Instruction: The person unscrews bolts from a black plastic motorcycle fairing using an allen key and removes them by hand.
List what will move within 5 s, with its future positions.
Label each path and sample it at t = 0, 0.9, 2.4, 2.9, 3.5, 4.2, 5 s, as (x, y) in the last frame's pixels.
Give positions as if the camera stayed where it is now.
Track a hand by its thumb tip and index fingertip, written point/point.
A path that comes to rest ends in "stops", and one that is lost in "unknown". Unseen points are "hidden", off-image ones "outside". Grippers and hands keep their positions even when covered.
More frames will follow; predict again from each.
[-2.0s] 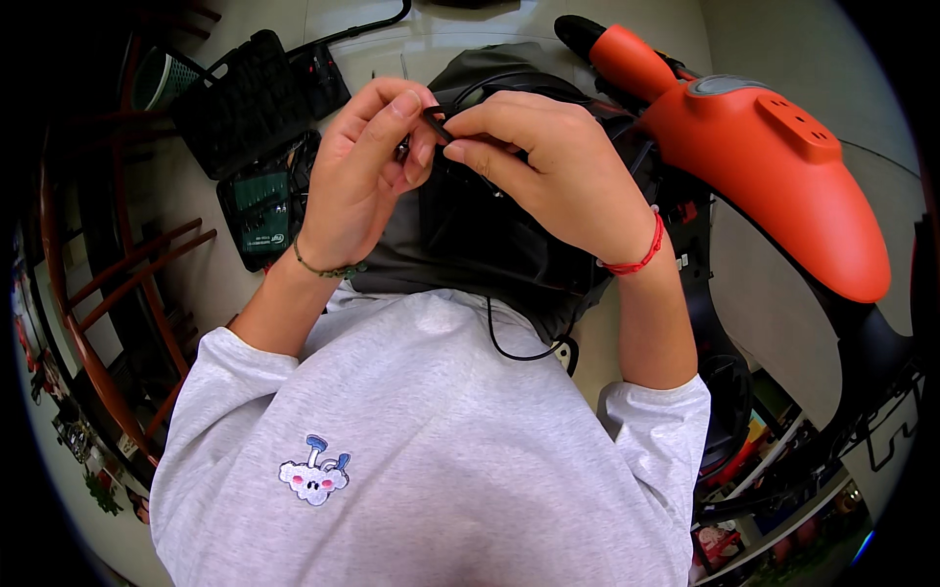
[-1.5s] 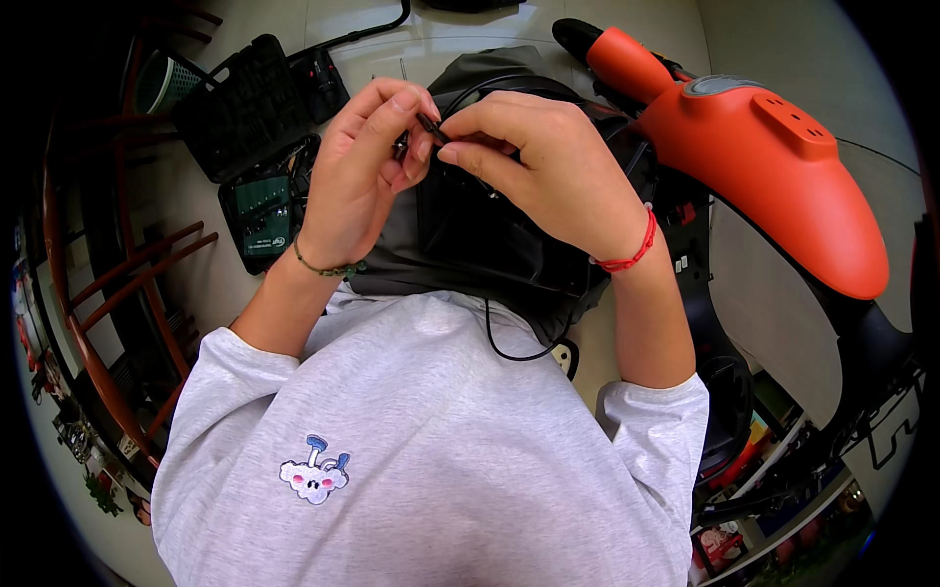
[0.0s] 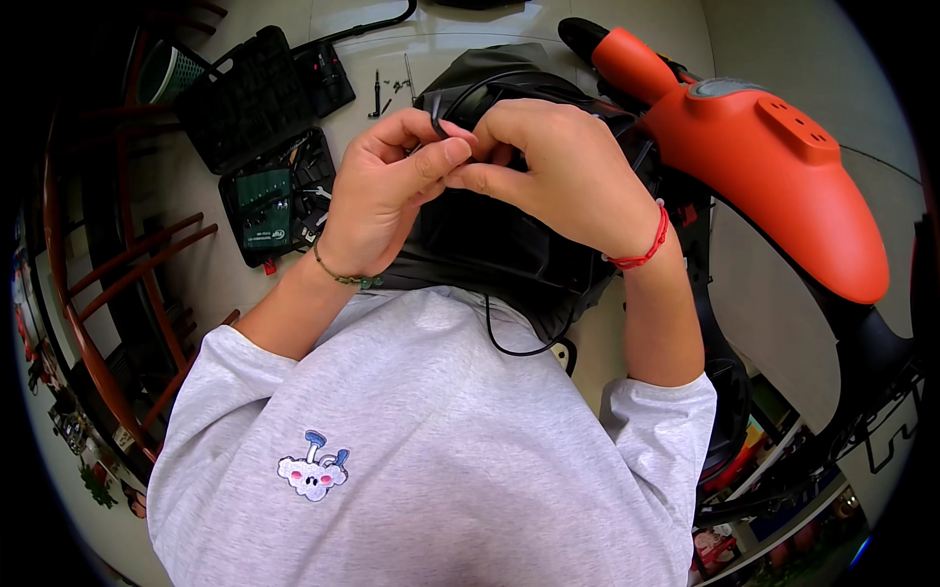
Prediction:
black allen key: (448, 139) (468, 137) (459, 151) (449, 146) (647, 59) (645, 71) (641, 72)
handful of small silver bolts: hidden hidden hidden hidden (439, 126) (448, 130) (458, 123)
left hand: (453, 140)/(467, 124) (463, 143)/(477, 132) (427, 121)/(443, 121) (413, 133)/(452, 102) (441, 134)/(473, 107) (450, 141)/(487, 97) (481, 121)/(498, 106)
right hand: (470, 174)/(489, 158) (483, 163)/(503, 155) (476, 171)/(498, 169) (471, 166)/(490, 164) (630, 59)/(614, 57) (604, 73)/(600, 68) (600, 75)/(596, 70)

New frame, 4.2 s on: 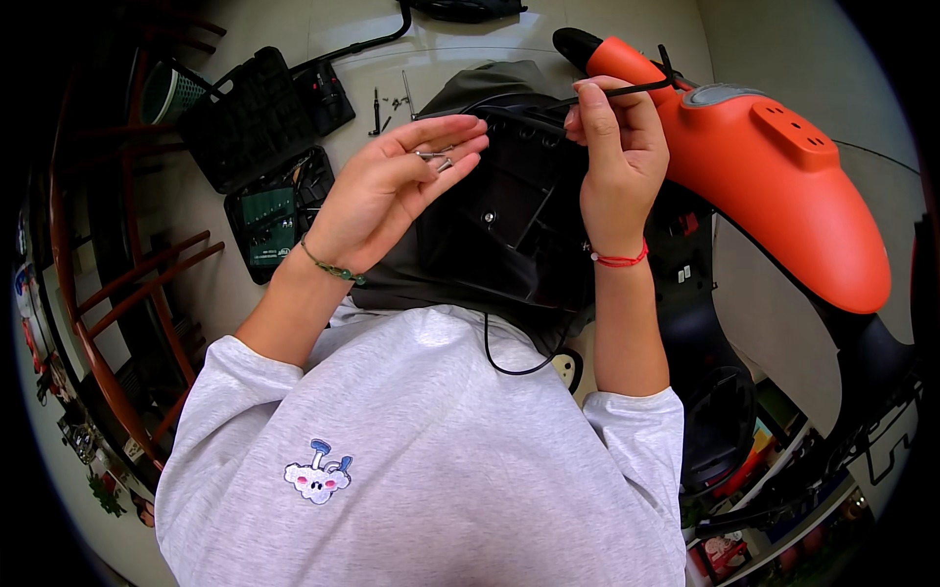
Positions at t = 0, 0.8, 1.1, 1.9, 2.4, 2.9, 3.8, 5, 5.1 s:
black allen key: (629, 90) (625, 91) (623, 90) (627, 91) (623, 91) (624, 91) (527, 65) (480, 73) (472, 70)
small silver bolt: hidden (468, 146) (469, 143) (470, 138) (527, 126) (524, 129) (525, 130) hidden hidden
left hand: (438, 170)/(474, 122) (468, 149)/(486, 130) (454, 141)/(467, 132) (456, 130)/(468, 124) (521, 126)/(520, 114) (517, 133)/(513, 124) (510, 138)/(521, 122) (475, 93)/(477, 78) (474, 80)/(476, 68)
right hand: (587, 94)/(583, 89) (583, 96)/(579, 91) (583, 95)/(580, 90) (585, 96)/(581, 90) (583, 95)/(581, 89) (585, 94)/(581, 89) (526, 95)/(518, 83) (495, 104)/(502, 97) (490, 105)/(499, 97)

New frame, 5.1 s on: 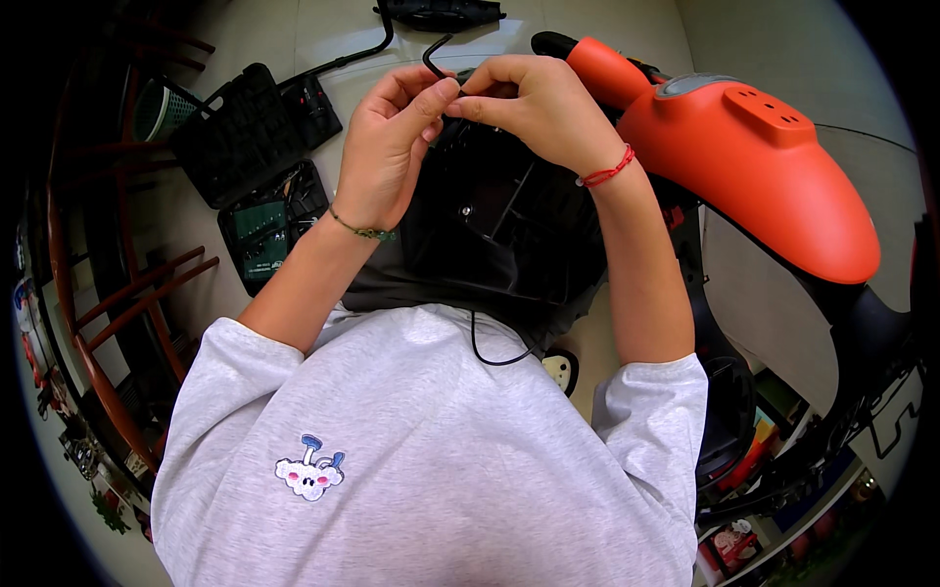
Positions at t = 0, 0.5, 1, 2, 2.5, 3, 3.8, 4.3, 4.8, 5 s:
black allen key: (442, 76) (443, 81) (450, 78) (443, 89) (436, 92) (433, 107) (438, 99) (492, 43) stops
handful of small silver bolts: hidden hidden hidden hidden hidden hidden hidden (415, 143) (409, 163) (407, 156)
left hand: (443, 85)/(446, 74) (456, 83)/(469, 80) (457, 81)/(468, 74) (454, 94)/(468, 92) (457, 96)/(474, 92) (461, 98)/(477, 86) (445, 88)/(468, 89) (415, 148)/(439, 124) (403, 121)/(443, 132) (404, 118)/(439, 126)
right hand: (461, 108)/(470, 100) (473, 111)/(474, 104) (474, 113)/(476, 104) (471, 119)/(475, 108) (471, 124)/(482, 118) (478, 115)/(479, 112) (474, 117)/(477, 113) (501, 64)/(493, 61) stops

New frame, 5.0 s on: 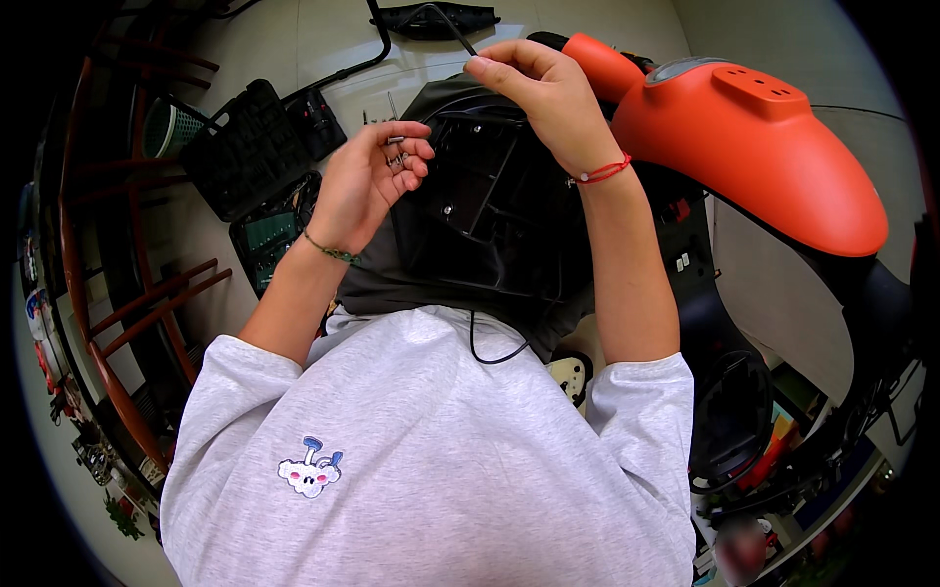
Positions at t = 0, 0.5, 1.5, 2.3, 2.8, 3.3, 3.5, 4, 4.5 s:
black allen key: (466, 44) (497, 34) (496, 30) (504, 41) (487, 71) (467, 79) (449, 79) (435, 86) (437, 92)
small silver bolt: (395, 139) (449, 129) (499, 124) (499, 129) (495, 130) (496, 132) (494, 131) hidden hidden
left hand: (391, 122)/(426, 128) (442, 116)/(457, 125) (493, 124)/(483, 120) (490, 131)/(491, 123) (490, 144)/(490, 123) (489, 142)/(493, 122) (488, 139)/(491, 123) (484, 139)/(486, 127) (444, 88)/(447, 86)
right hand: (475, 68)/(471, 67) (486, 59)/(481, 61) (487, 59)/(481, 61) (490, 75)/(488, 74) (493, 103)/(486, 100) (486, 109)/(485, 104) (477, 108)/(481, 100) (475, 114)/(485, 106) (473, 122)/(493, 108)

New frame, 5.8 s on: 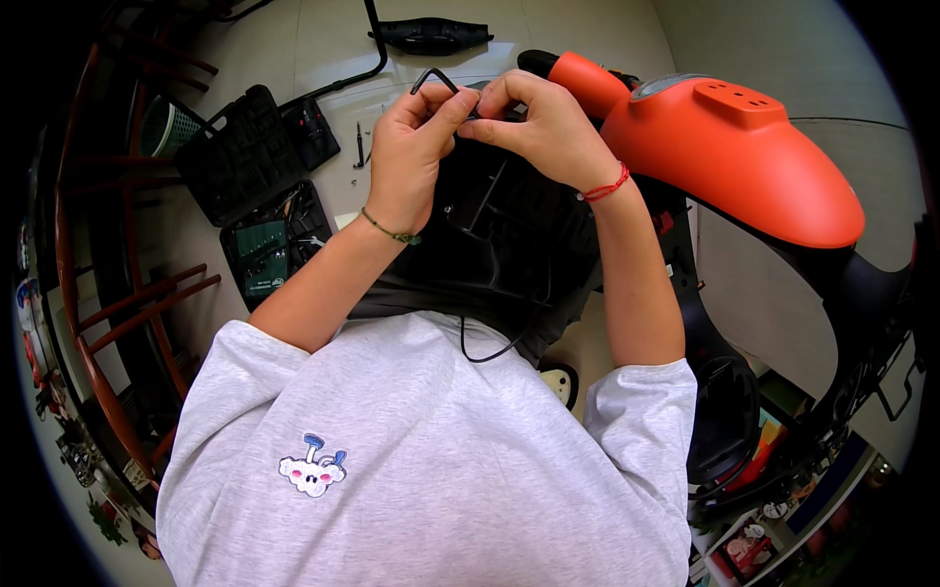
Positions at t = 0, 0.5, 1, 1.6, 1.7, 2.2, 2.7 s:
black allen key: (452, 88) (446, 93) (460, 90) (446, 94) (447, 94) (453, 101) (435, 102)
left hand: (462, 94)/(475, 86) (469, 100)/(485, 97) (471, 101)/(490, 99) (439, 66)/(454, 62) (440, 60)/(453, 50) (443, 76)/(472, 64) (419, 101)/(447, 78)

